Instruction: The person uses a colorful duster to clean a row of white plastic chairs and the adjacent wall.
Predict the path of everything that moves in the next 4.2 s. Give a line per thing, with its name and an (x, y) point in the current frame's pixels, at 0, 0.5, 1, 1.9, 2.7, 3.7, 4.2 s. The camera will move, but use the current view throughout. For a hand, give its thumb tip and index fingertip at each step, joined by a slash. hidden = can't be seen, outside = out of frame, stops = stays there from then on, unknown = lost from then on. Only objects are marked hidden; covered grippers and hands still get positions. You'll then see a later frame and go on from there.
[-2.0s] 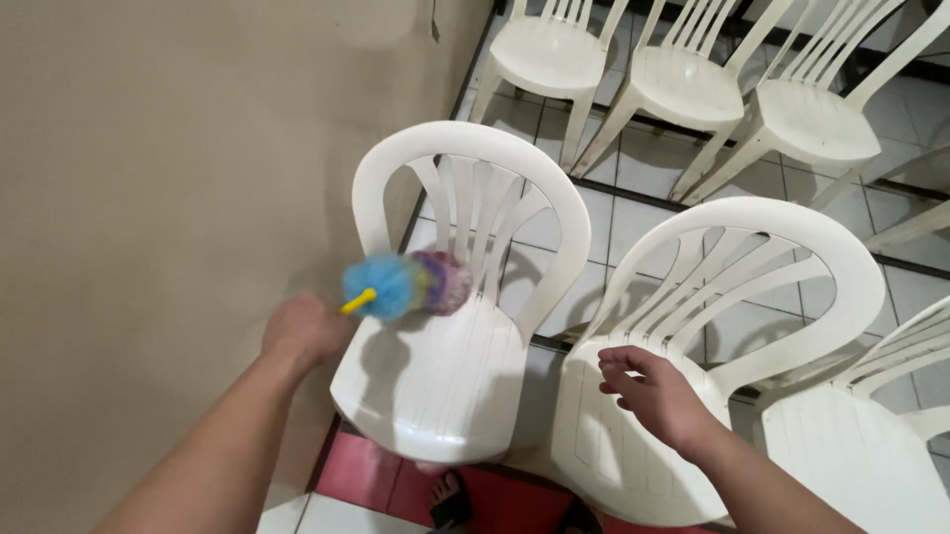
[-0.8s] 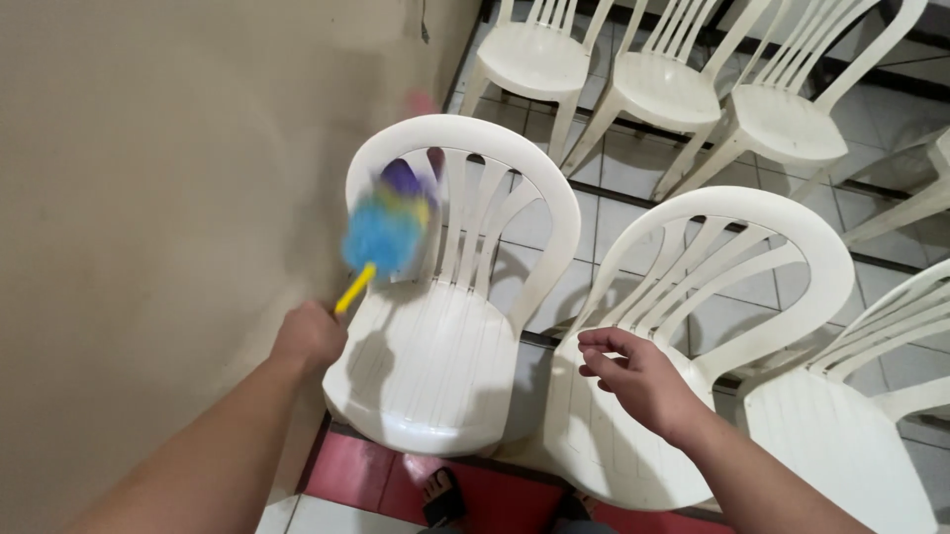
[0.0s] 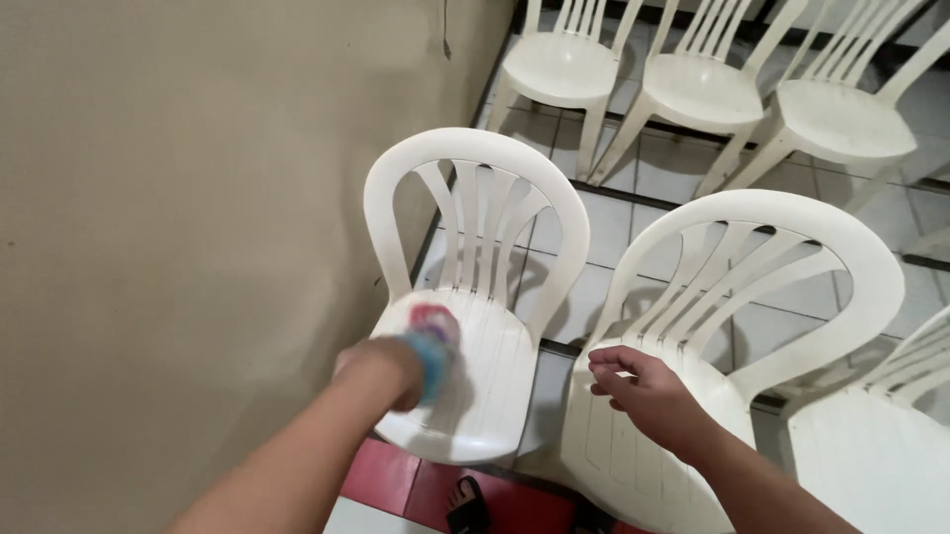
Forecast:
rainbow duster with yellow handle: (427, 350) (441, 382) (428, 391) (455, 411) (350, 267) (422, 179) (503, 209)
white plastic chair: (690, 353) (690, 353) (690, 353) (690, 353) (690, 353) (672, 382) (674, 388)
left hand: (394, 393)/(392, 378) (387, 404)/(381, 402) (351, 404)/(345, 407) (344, 515)/(338, 515) (290, 411)/(297, 407) (321, 255)/(324, 233) (380, 260)/(385, 235)
right hand: (597, 368)/(589, 360) (606, 378)/(595, 368) (607, 380)/(594, 366) (590, 385)/(579, 377) (582, 398)/(574, 379) (720, 275)/(737, 214) (710, 281)/(731, 235)

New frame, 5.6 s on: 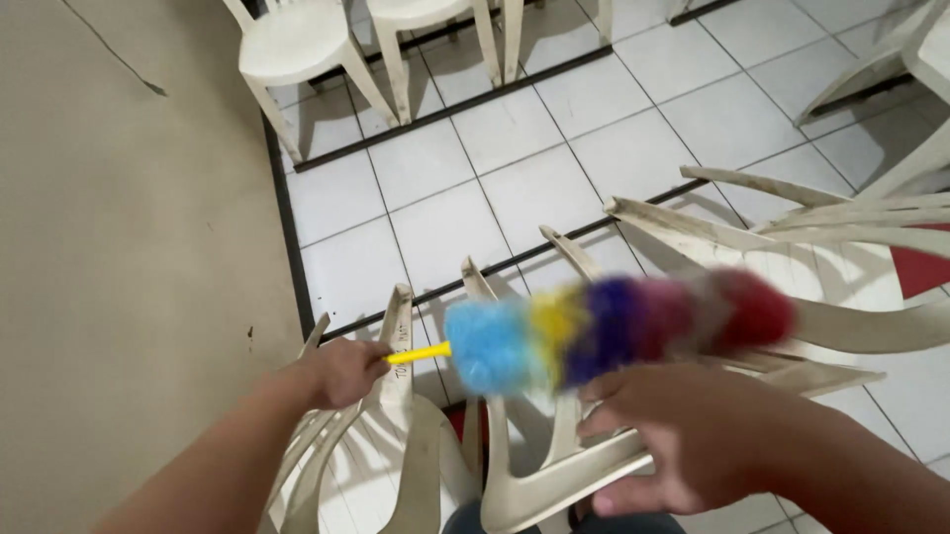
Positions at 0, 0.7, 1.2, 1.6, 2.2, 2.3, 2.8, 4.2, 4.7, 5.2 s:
rainbow duster with yellow handle: (572, 334) (521, 326) (443, 307) (540, 308) (472, 262) (458, 263) (396, 331) (385, 346) (270, 398) (285, 395)
white plastic chair: (364, 445) (319, 432) (368, 439) (378, 436) (380, 437) (375, 434) (379, 435) (332, 453) (304, 457) (313, 449)
white plastic chair: (557, 423) (564, 387) (578, 373) (574, 383) (583, 373) (578, 374) (586, 378) (560, 368) (456, 375) (490, 375)
white plastic chair: (816, 274) (789, 279) (784, 274) (790, 279) (802, 290) (802, 282) (797, 297) (736, 288) (615, 305) (647, 312)
left hand: (391, 365)/(386, 361) (435, 377)/(422, 384) (394, 348)/(375, 366) (404, 333)/(420, 321) (399, 302)/(396, 305) (404, 303)/(398, 315) (345, 381)/(336, 387) (269, 372)/(258, 375) (218, 469)/(216, 486) (196, 456)/(201, 454)
right hand: (612, 506)/(593, 439) (597, 395)/(601, 347) (606, 383)/(622, 343) (610, 386)/(619, 345) (603, 391)/(618, 348) (602, 392)/(605, 351) (586, 402)/(580, 360) (595, 429)/(627, 423) (363, 488)/(359, 504) (436, 449)/(434, 444)

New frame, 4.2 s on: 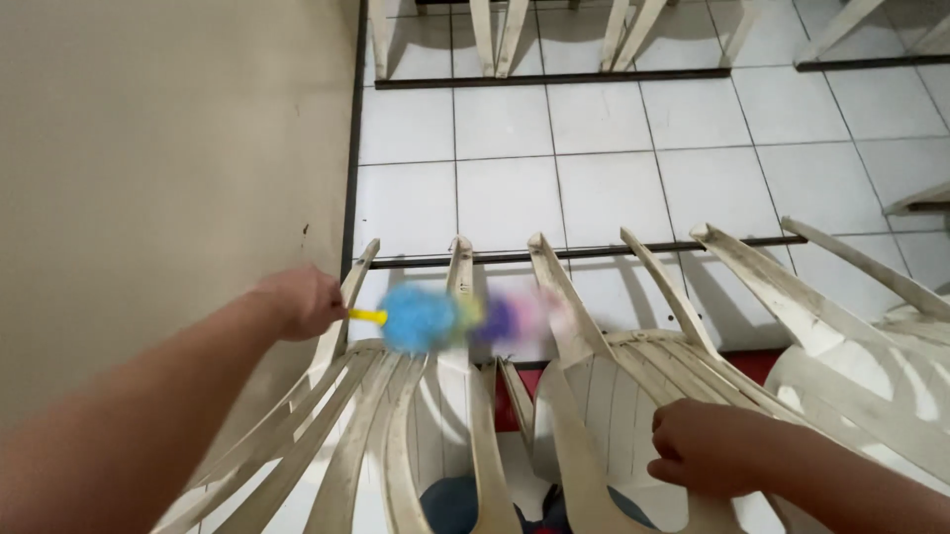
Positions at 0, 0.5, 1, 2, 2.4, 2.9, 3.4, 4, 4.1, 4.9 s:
rainbow duster with yellow handle: (450, 319) (326, 334) (342, 335) (621, 371) (715, 347) (764, 150) (722, 285) (736, 290) (746, 246) outside
white plastic chair: (383, 408) (347, 406) (357, 399) (415, 406) (424, 410) (508, 441) (536, 348) (593, 306) (656, 297) (874, 151)
white plastic chair: (646, 400) (617, 384) (629, 390) (656, 434) (645, 431) (684, 401) (741, 376) (741, 352) (779, 348) (942, 279)
white plastic chair: (868, 378) (776, 364) (796, 379) (921, 377) outside outside outside outside outside outside
left hand: (339, 311)/(325, 310) (266, 386)/(260, 401) (252, 368)/(255, 367) (473, 352)/(474, 351) (523, 340)/(513, 340) (629, 242)/(583, 258) (665, 323)/(603, 347) (649, 263)/(635, 266) (683, 199)/(670, 201) (871, 171)/(838, 178)
right hand: (652, 470)/(686, 473) (430, 458)/(412, 469) (499, 441)/(488, 432) (910, 460)/(918, 476) (902, 445)/(866, 456) (757, 403)/(746, 384) outside outside outside outside

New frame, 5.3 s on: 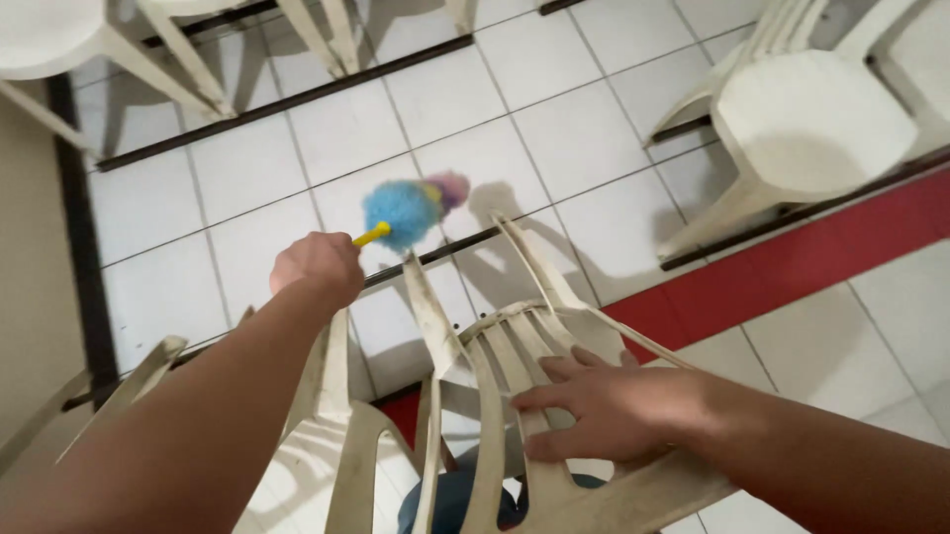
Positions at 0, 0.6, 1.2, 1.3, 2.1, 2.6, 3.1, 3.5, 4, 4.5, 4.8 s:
rainbow duster with yellow handle: (411, 209) (440, 215) (370, 295) (415, 350) (374, 323) (340, 275) (384, 269) (433, 244) (274, 125) (141, 153) (198, 140)
white plastic chair: (97, 415) (73, 423) outside outside outside outside outside outside outside outside outside
white plastic chair: (327, 452) (275, 453) (241, 509) (238, 513) (228, 517) (230, 513) (232, 504) (175, 496) (43, 441) outside outside
white plastic chair: (527, 393) (518, 395) (501, 416) (498, 418) (492, 421) (491, 424) (493, 405) (457, 399) (76, 439) (365, 234) (157, 224)
left hand: (360, 256)/(343, 270) (357, 280)/(347, 299) (278, 410)/(274, 419) (257, 429)/(256, 442) (268, 427)/(272, 431) (286, 365)/(283, 379) (333, 338)/(325, 337) (317, 296)/(314, 309) (176, 260)/(168, 245) (182, 309)/(201, 307) (221, 298)/(240, 303)
right hand: (531, 455)/(513, 408) (540, 430)/(530, 385) (552, 430)/(542, 382) (556, 429)/(542, 382) (561, 427)/(547, 381) (553, 431)/(541, 386) (541, 449)/(535, 428) (521, 391)/(501, 363) (450, 154)/(445, 95) (455, 72)/(432, 5) (475, 143)/(453, 85)

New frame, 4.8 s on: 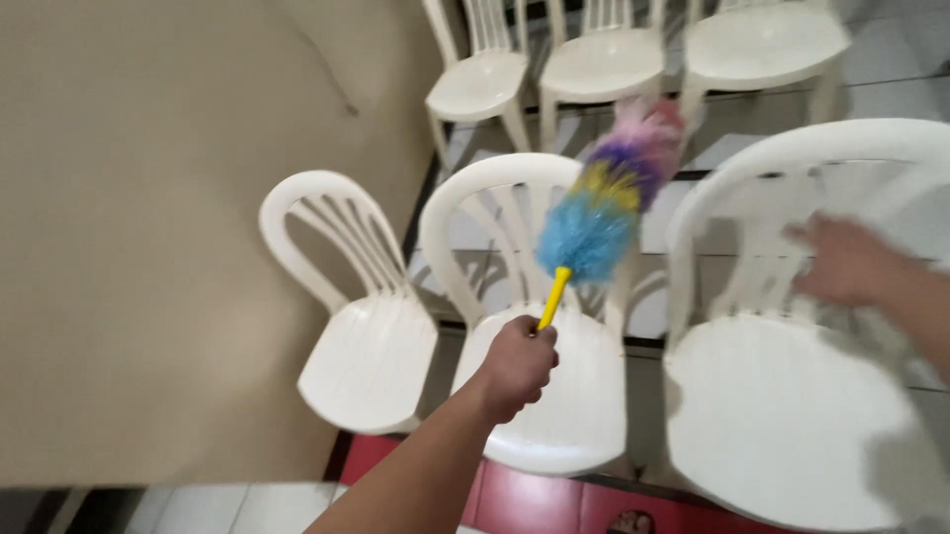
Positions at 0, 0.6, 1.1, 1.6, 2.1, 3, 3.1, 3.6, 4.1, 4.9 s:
rainbow duster with yellow handle: (601, 212) (750, 189) outside outside outside (931, 89) (898, 75) (793, 8) (796, 104) (746, 164)
left hand: (554, 330)/(556, 339) (691, 316)/(692, 360) (789, 319)/(794, 366) (823, 367)/(791, 350) (838, 280)/(848, 324) outside/(932, 212) (905, 151)/(883, 188) (772, 91)/(757, 89) (770, 85)/(728, 125) (716, 157)/(700, 159)
right hand: (802, 288)/(797, 227) (926, 417)/outside outside outside outside outside outside outside outside outside

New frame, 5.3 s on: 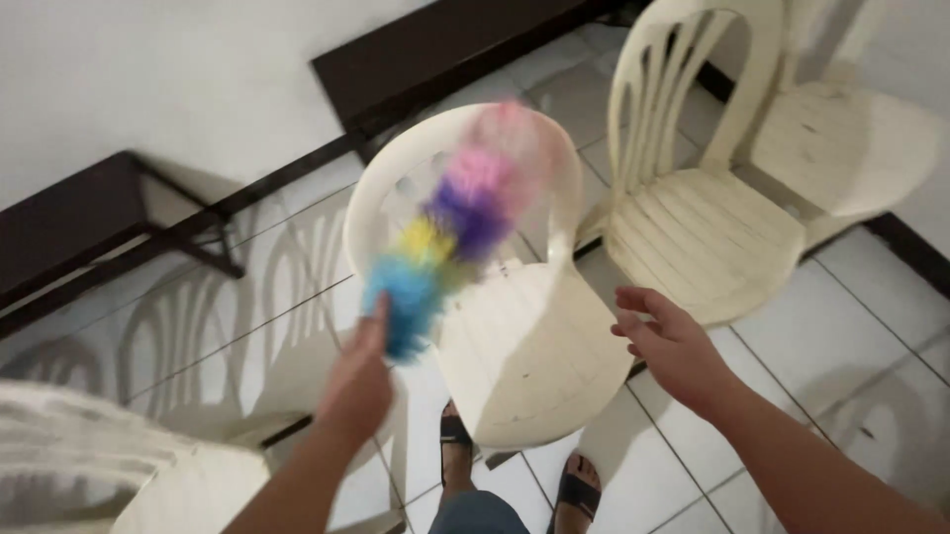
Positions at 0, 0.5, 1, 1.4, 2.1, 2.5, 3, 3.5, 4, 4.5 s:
rainbow duster with yellow handle: (433, 249) (482, 322) (548, 319) (436, 329) (535, 197) (442, 319) (477, 372) (549, 302) (588, 309) (585, 273)
left hand: (376, 374)/(384, 300) (396, 393)/(399, 367) (469, 333)/(489, 322) (424, 273)/(429, 268) (428, 245)/(432, 243) (369, 389)/(376, 377) (386, 433)/(388, 422) (459, 372)/(461, 345) (496, 350)/(494, 335) (494, 288)/(490, 285)
right hand: (625, 315)/(621, 296) (634, 328)/(630, 303) (635, 336)/(634, 311) (668, 352)/(667, 330) (692, 383)/(692, 362) (702, 378)/(702, 358) (681, 399)/(681, 379) (690, 387)/(686, 365) (709, 386)/(705, 366) (726, 359)/(720, 339)

